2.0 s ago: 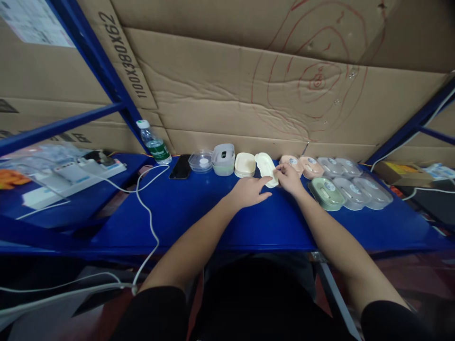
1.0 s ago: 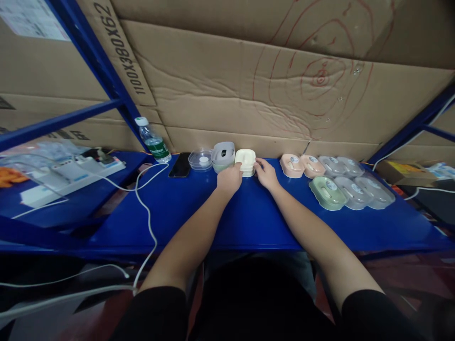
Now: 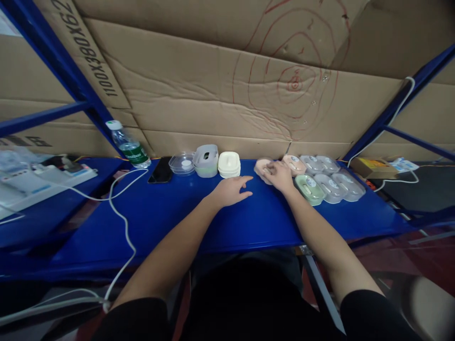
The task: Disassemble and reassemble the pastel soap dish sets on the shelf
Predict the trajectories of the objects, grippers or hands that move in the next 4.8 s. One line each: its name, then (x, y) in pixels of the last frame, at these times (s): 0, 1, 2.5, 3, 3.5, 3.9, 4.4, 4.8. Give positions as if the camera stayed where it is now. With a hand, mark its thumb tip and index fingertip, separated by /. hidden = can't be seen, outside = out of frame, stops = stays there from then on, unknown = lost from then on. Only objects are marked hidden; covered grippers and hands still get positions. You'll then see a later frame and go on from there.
clear soap dish lid: (265, 167) (262, 172) (183, 158) (185, 159) (180, 162) stops
pink slotted soap dish: (264, 172) (256, 182) (256, 182) (256, 182) (252, 182) (255, 181) (255, 183) (254, 176)
left hand: (250, 193)/(252, 179) (246, 181)/(253, 162) (192, 163)/(182, 158) (192, 164)/(181, 157) (218, 163)/(213, 151) (253, 188)/(250, 171) (254, 197)/(253, 176) (250, 185)/(250, 166)
right hand: (263, 173)/(266, 168) (276, 165)/(274, 165) (262, 172)/(265, 159) (260, 175)/(262, 161) (254, 194)/(251, 173) (254, 188)/(252, 171) (255, 184)/(253, 173) (258, 176)/(258, 167)

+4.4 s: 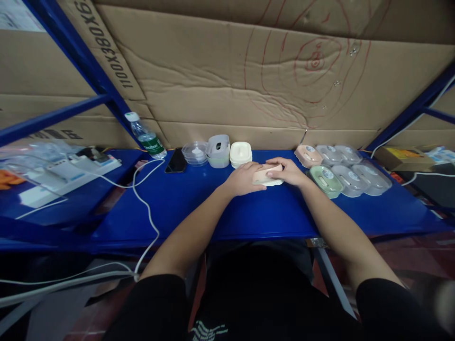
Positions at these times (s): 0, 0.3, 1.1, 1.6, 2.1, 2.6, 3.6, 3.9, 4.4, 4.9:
pink slotted soap dish: (268, 172) (268, 166) (276, 163) (263, 151) (240, 145) (240, 146) (217, 140) stops
cream soap dish tray: (272, 183) (272, 183) (272, 183) (272, 183) (272, 183) (272, 183) (272, 183) (264, 183) (264, 182) (262, 170)
left hand: (265, 188)/(264, 166) (261, 175)/(262, 156) (268, 179)/(269, 157) (258, 169)/(254, 166) (243, 158)/(240, 156) (241, 160)/(242, 152) (223, 151)/(217, 143) (225, 152)/(209, 144) (223, 153)/(212, 145) (222, 154)/(214, 145)
right hand: (266, 175)/(265, 163) (270, 166)/(270, 156) (300, 142)/(287, 152) (283, 148)/(281, 145) (270, 161)/(270, 154) (269, 163)/(270, 157) (266, 170)/(265, 163) (266, 172)/(264, 164) (273, 182)/(274, 177) (275, 168)/(277, 169)

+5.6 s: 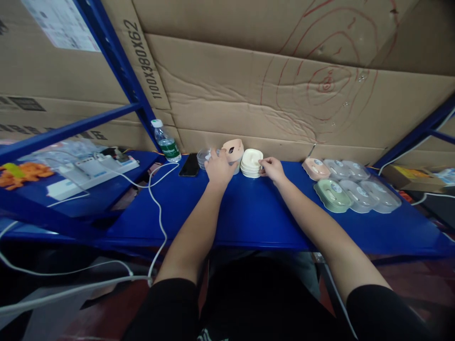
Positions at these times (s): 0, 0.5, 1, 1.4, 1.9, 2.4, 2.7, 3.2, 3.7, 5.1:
clear soap dish lid: (333, 189) (333, 189) (306, 186) (288, 185) (279, 181) (276, 169) (287, 169) (208, 130) (208, 153) (210, 154)
green slotted soap dish: (333, 196) (333, 196) (309, 196) (289, 193) (278, 190) (276, 191) (276, 191) (276, 191) (276, 191) (275, 183)
left hand: (237, 163)/(226, 151) (239, 161)/(225, 149) (266, 176)/(263, 162) (277, 198)/(275, 176) (275, 198)/(274, 172) (264, 171)/(261, 158) (275, 189)/(272, 177) (214, 147)/(209, 145) (208, 157)/(205, 156) (268, 198)/(269, 168)
right hand: (259, 161)/(262, 162) (272, 173)/(276, 162) (292, 191)/(293, 170) (284, 201)/(282, 174) (276, 198)/(272, 173) (286, 172)/(283, 169) (299, 159)/(298, 163) (294, 162)/(295, 158) (283, 175)/(284, 165) (278, 192)/(278, 166)

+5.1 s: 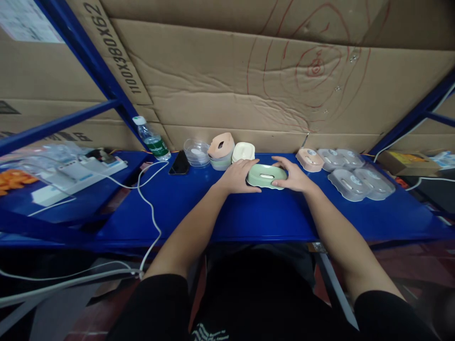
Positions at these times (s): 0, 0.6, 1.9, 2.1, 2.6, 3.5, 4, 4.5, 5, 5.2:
green slotted soap dish: (267, 176) (265, 177) (259, 163) (238, 137) (214, 137) (200, 135) (206, 137) (206, 136) (211, 139) (213, 138)
cream soap dish tray: hidden hidden (261, 177) (262, 170) (262, 166) (267, 147) (245, 149) stops
left hand: (261, 192)/(260, 161) (259, 192)/(256, 156) (253, 171)/(247, 152) (240, 157)/(229, 142) (223, 149)/(204, 138) (212, 141)/(172, 125) (217, 144)/(183, 126) (221, 147)/(190, 125) (223, 154)/(220, 141) (224, 155)/(221, 142)
right hand: (270, 185)/(269, 158) (268, 188)/(268, 164) (267, 185)/(274, 147) (268, 183)/(271, 150) (266, 181)/(269, 163) (274, 148)/(273, 149) (243, 161)/(249, 150) (245, 164)/(254, 149) (245, 168)/(252, 152) (245, 168)/(252, 152)

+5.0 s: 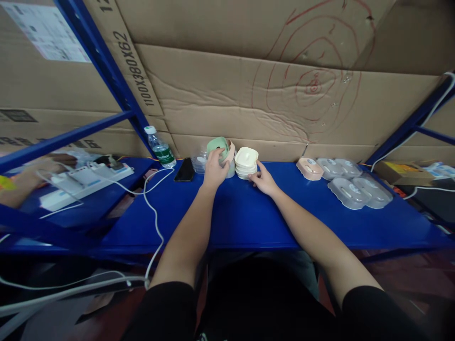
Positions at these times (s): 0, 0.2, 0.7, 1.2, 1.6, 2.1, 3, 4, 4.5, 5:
green slotted soap dish: (218, 148) (219, 147) (223, 144) (223, 147) (233, 150) stops
clear soap dish lid: (310, 165) (310, 165) (310, 165) (310, 165) (310, 165) (293, 168) (275, 177) (187, 136) (199, 157) (205, 159)
pink slotted soap dish: (310, 170) (310, 170) (310, 170) (310, 170) (310, 170) (293, 173) (272, 188) stops
left hand: (228, 163)/(226, 150) (229, 163)/(226, 151) (226, 163)/(230, 152) (232, 164)/(230, 152) (238, 162)/(235, 154) (270, 192)/(272, 186) (266, 188)/(263, 169) (198, 149)/(191, 148) (201, 155)/(188, 148) (244, 167)/(240, 157)
right hand: (248, 175)/(255, 160) (248, 176)/(255, 160) (248, 176)/(254, 160) (249, 175)/(256, 158) (284, 163)/(289, 149) (288, 176)/(292, 166) (280, 180)/(278, 168) (286, 166)/(288, 161) (283, 170)/(285, 162) (274, 200)/(270, 171)

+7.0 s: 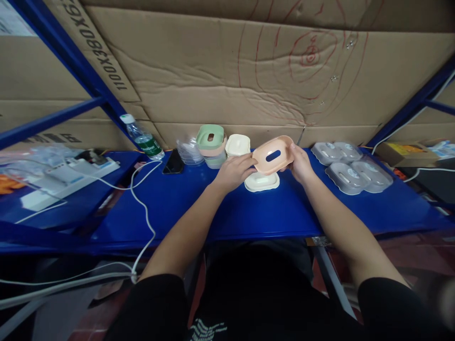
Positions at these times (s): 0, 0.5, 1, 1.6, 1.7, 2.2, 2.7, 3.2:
pink slotted soap dish: (273, 155) (206, 113) (210, 131) stops
cream soap dish tray: (262, 181) (262, 181) (262, 181) (261, 180) (262, 177) (271, 164) (276, 160) (276, 160)
left hand: (257, 169)/(258, 162) (209, 140)/(206, 139) (207, 140)/(198, 129) (238, 155)/(233, 142) (253, 168)/(251, 157) (258, 173)/(262, 156) (259, 174)/(259, 167) (260, 172)/(259, 168)
right hand: (291, 141)/(280, 148) (280, 147)/(274, 150) (274, 155)/(270, 153) (270, 194)/(261, 171) (269, 189)/(262, 171) (285, 148)/(285, 160) (288, 143)/(287, 152) (293, 140)/(285, 148)

